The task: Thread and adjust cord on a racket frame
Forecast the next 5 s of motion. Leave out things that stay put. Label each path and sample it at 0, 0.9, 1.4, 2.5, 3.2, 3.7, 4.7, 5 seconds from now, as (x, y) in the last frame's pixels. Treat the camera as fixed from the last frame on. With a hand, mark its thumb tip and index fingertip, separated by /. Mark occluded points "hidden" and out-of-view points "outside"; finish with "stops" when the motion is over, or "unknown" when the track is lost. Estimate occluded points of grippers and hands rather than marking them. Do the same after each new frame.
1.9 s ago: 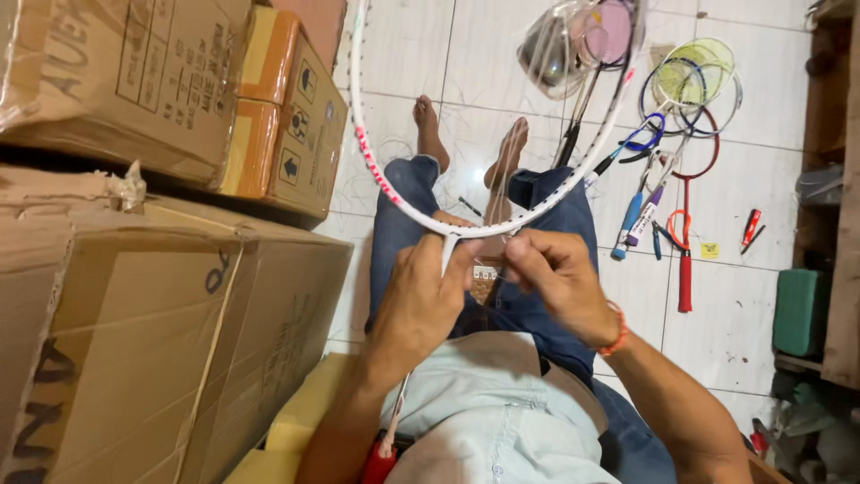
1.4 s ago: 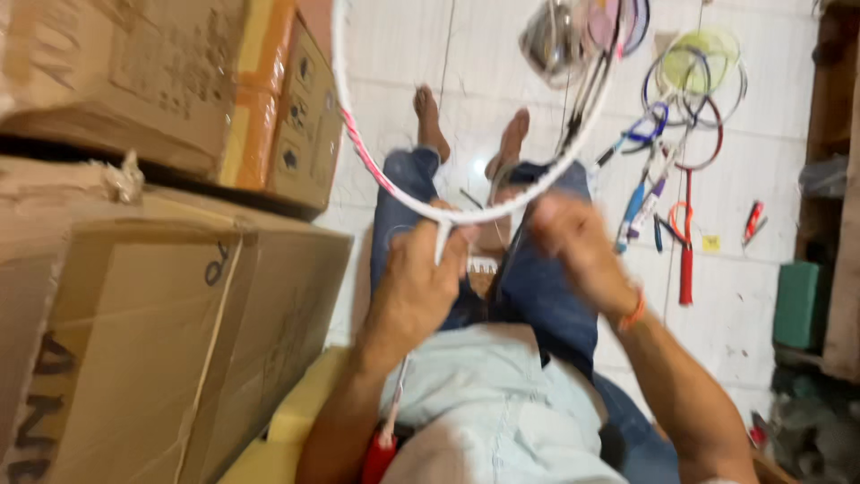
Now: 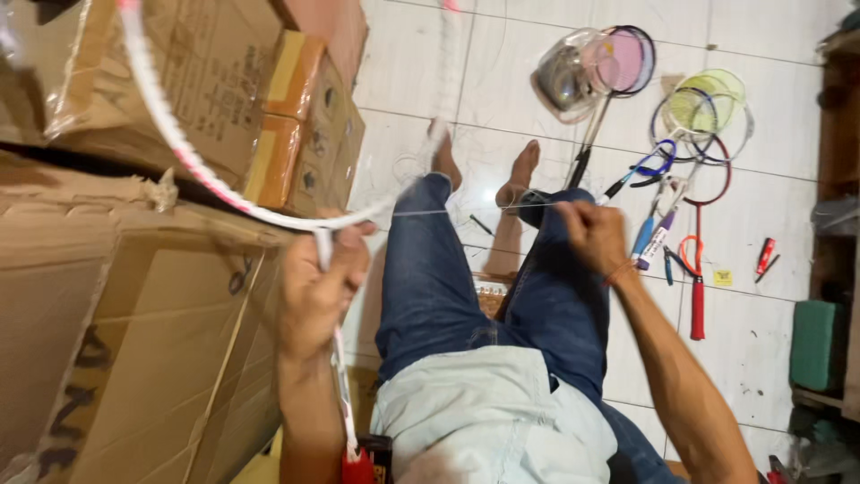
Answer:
white and pink badminton racket: (322, 229) (441, 220) (465, 240) (468, 245) (484, 325) (489, 328) (462, 317) (475, 315)
thin white racket string: (464, 210) (519, 169) (542, 158) (547, 158) (612, 215) (617, 217) (610, 184) (612, 181)
left hand: (352, 230)/(377, 235) (471, 221)/(481, 240) (488, 257)/(497, 264) (498, 276)/(509, 263) (509, 335)/(530, 329) (517, 337)/(532, 327) (494, 326)/(526, 326) (494, 325)/(529, 325)
right hand: (559, 205)/(572, 228) (474, 281)/(485, 309) (524, 271)/(515, 272) (526, 261)/(522, 253) (690, 147)/(676, 153) (702, 144)/(690, 149) (835, 56)/outside (778, 66)/(789, 56)

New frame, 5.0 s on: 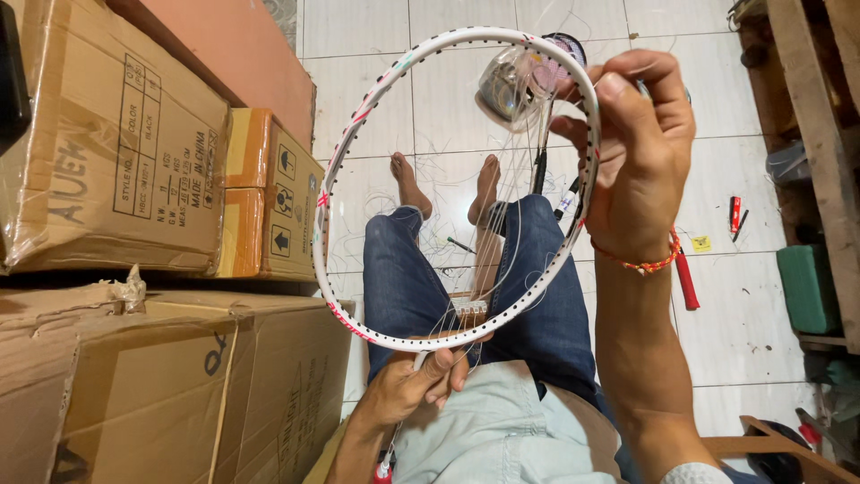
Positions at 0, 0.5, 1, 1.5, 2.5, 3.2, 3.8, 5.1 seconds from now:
white and pink badminton racket: (422, 347) (431, 296) (420, 274) (425, 287) (405, 276) (300, 287) (261, 294) (391, 267)
thin white racket string: (511, 202) (487, 201) (484, 200) (483, 197) (472, 199) (459, 219) (455, 223) (466, 194)
left hand: (451, 351)/(490, 344) (461, 302)/(484, 336) (443, 273)/(466, 310) (452, 284)/(465, 331) (430, 278)/(477, 285) (338, 277)/(376, 287) (307, 282)/(342, 287) (413, 263)/(426, 298)
right hand: (606, 84)/(616, 73) (558, 148)/(601, 117) (487, 363)/(471, 368) (499, 230)/(499, 225) (668, 289)/(659, 286) (551, 216)/(555, 231) (567, 212)/(582, 230) (469, 253)/(476, 274)

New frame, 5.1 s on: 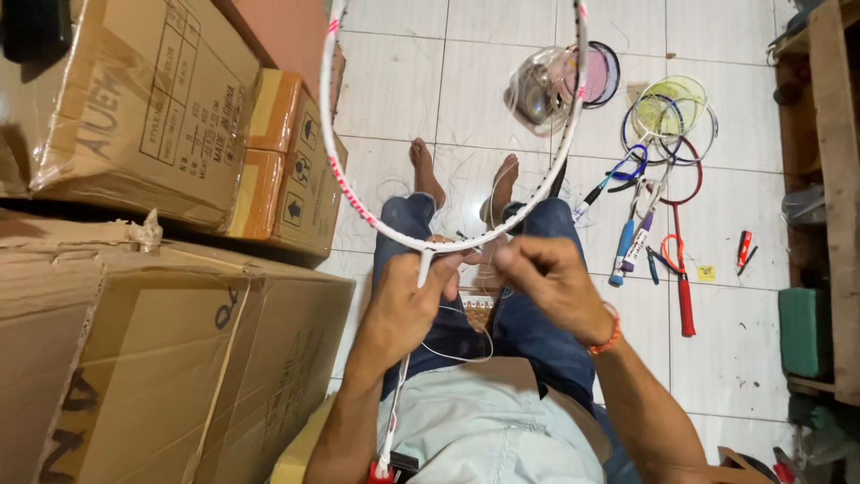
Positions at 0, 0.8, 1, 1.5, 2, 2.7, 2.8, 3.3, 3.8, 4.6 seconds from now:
white and pink badminton racket: (429, 249) (497, 319) (490, 322) (420, 338) (434, 272) (449, 247) (448, 250) (423, 268) (425, 270) (445, 288)
thin white racket string: (508, 188) (585, 229) (577, 233) (542, 252) (527, 190) (523, 176) (521, 175) (500, 189) (504, 186) (528, 194)
left hand: (451, 248)/(458, 285) (523, 325)/(545, 334) (512, 333)/(536, 324) (436, 357)/(455, 373) (470, 283)/(481, 277) (480, 257)/(497, 245) (483, 260)/(497, 247) (465, 276)/(478, 263) (471, 279)/(484, 271) (481, 298)/(498, 292)
right hand: (503, 247)/(505, 269) outside/(673, 33) (694, 33)/(703, 84) (788, 106)/(810, 141) (590, 200)/(582, 186) (459, 315)/(474, 347) (480, 306)/(487, 328) (585, 272)/(576, 262) (520, 282)/(513, 281) (522, 268)/(515, 265)

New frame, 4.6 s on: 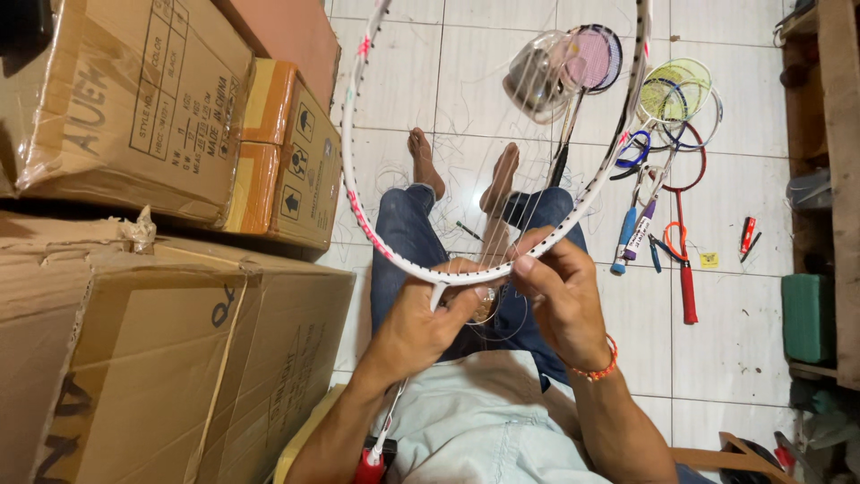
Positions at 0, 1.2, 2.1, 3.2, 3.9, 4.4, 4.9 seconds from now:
white and pink badminton racket: (442, 281) (462, 342) (433, 330) (456, 267) (454, 287) (445, 277) (422, 253)
thin white racket string: (527, 181) (582, 227) (543, 188) (524, 169) (530, 188) (521, 178) (504, 178)
left hand: (479, 291)/(497, 284) (495, 342)/(508, 340) (481, 333)/(496, 327) (480, 267)/(510, 274) (486, 286)/(521, 285) (480, 278)/(519, 275) (458, 267)/(509, 270)
right hand: (521, 259)/(514, 256) (668, 168)/(679, 167) (732, 92)/(762, 74) (573, 177)/(576, 167) (540, 210)/(538, 203) (538, 229)/(514, 228) (708, 289)/(713, 290)

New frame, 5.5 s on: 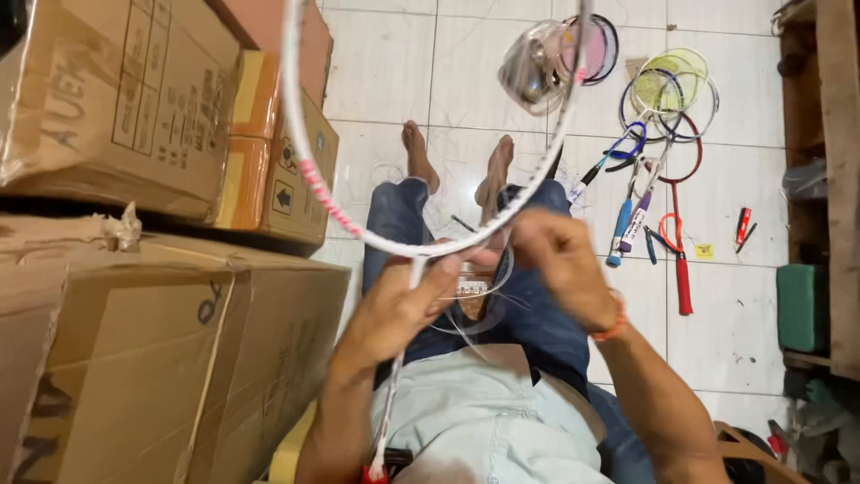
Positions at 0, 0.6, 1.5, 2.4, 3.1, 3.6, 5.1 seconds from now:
white and pink badminton racket: (421, 254) (332, 256) (383, 248) (413, 246) (402, 273) (425, 296) (442, 342)
thin white racket string: (490, 195) (435, 250) (473, 176) (489, 169) (485, 175) (511, 179) (539, 210)
left hand: (442, 255)/(481, 255) (365, 255)/(404, 246) (419, 249)/(431, 237) (464, 255)/(479, 239) (458, 278)/(478, 268) (463, 302)/(478, 287) (479, 330)/(499, 321)
right hand: (544, 214)/(536, 246) (495, 207)/(515, 242) (528, 292)/(525, 315) (527, 269)/(509, 238) (523, 253)/(519, 253) (524, 245)/(525, 245) (614, 172)/(619, 185)

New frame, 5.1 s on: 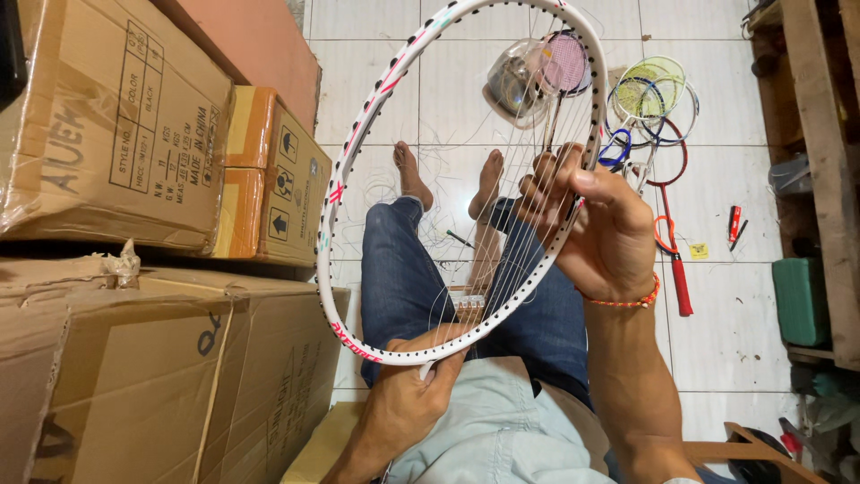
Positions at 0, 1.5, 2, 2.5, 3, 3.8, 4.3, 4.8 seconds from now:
white and pink badminton racket: (427, 356) (400, 340) (401, 339) (407, 329) (411, 332) (427, 300) (421, 299) (394, 307)
thin white racket string: (511, 222) (469, 192) (468, 192) (477, 205) (482, 204) (505, 194) (501, 199) (483, 213)
left hand: (465, 342)/(484, 331) (447, 341)/(464, 330) (444, 337)/(457, 322) (445, 322)/(460, 313) (450, 324)/(466, 316) (447, 333)/(532, 254) (456, 313)/(491, 304) (438, 320)/(444, 329)
right hand: (577, 181)/(584, 192) (610, 116)/(636, 111) (578, 125)/(580, 120) (511, 241)/(514, 231) (509, 251)/(510, 246) (545, 254)/(539, 231) (567, 288)/(566, 286) (689, 287)/(704, 282)

